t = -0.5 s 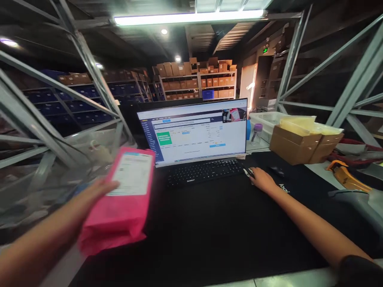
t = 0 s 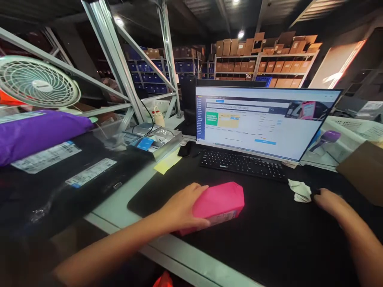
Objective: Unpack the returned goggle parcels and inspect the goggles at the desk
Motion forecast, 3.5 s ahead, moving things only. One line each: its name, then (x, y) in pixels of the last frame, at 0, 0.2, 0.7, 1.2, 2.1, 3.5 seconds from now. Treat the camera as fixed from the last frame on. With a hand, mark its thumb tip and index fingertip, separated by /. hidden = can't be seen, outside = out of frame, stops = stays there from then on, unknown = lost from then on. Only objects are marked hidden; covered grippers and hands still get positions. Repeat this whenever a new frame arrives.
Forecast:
pink mailer bag: (214, 205) (208, 207) (207, 206) (207, 206) (210, 205) (206, 210)
black utility knife: (284, 190) (279, 193) (261, 202) (213, 218) (303, 204) (291, 187)
left hand: (205, 224)/(207, 187) (186, 212)/(188, 195) (183, 204)/(185, 208) (183, 201)/(184, 207) (202, 204)/(200, 192) (202, 196)/(201, 195)

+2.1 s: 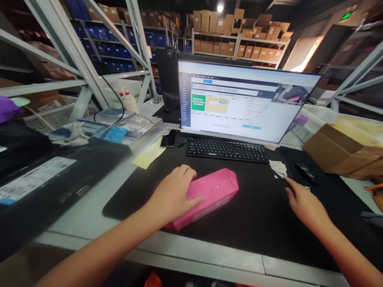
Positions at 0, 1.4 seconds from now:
black utility knife: (284, 181) (281, 169)
left hand: (196, 198)/(192, 185) (195, 190)/(194, 188)
right hand: (285, 188)/(282, 178) (205, 213)/(212, 210)

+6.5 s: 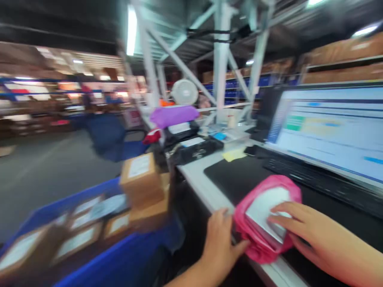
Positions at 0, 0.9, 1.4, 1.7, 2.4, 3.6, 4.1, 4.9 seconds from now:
pink mailer bag: (263, 219) (285, 200) (299, 209) (295, 208) (315, 213) (251, 162) (221, 153) (219, 150)
white goggles box: hidden (311, 222) (343, 246) (350, 255) (358, 254) outside outside (350, 213)
left hand: (251, 244)/(240, 218) (271, 200)/(268, 207) (264, 188)/(261, 198) (263, 183)/(265, 192) (292, 214)/(305, 203) (230, 159)/(231, 161) (221, 154)/(208, 142) (305, 196)/(318, 197)

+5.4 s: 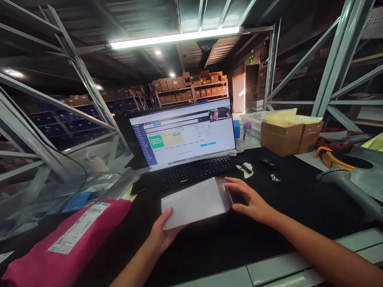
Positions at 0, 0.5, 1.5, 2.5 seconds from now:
pink mailer bag: (69, 242) (69, 242) (69, 242) (158, 175)
white goggles box: (195, 203) (197, 208) (203, 205) (206, 195)
left hand: (171, 207)/(177, 197) (169, 211)/(177, 204) (179, 205)/(186, 210) (178, 224)/(178, 210)
right hand: (229, 209)/(223, 185) (235, 221)/(228, 191) (237, 190)/(239, 195) (230, 193)/(236, 200)

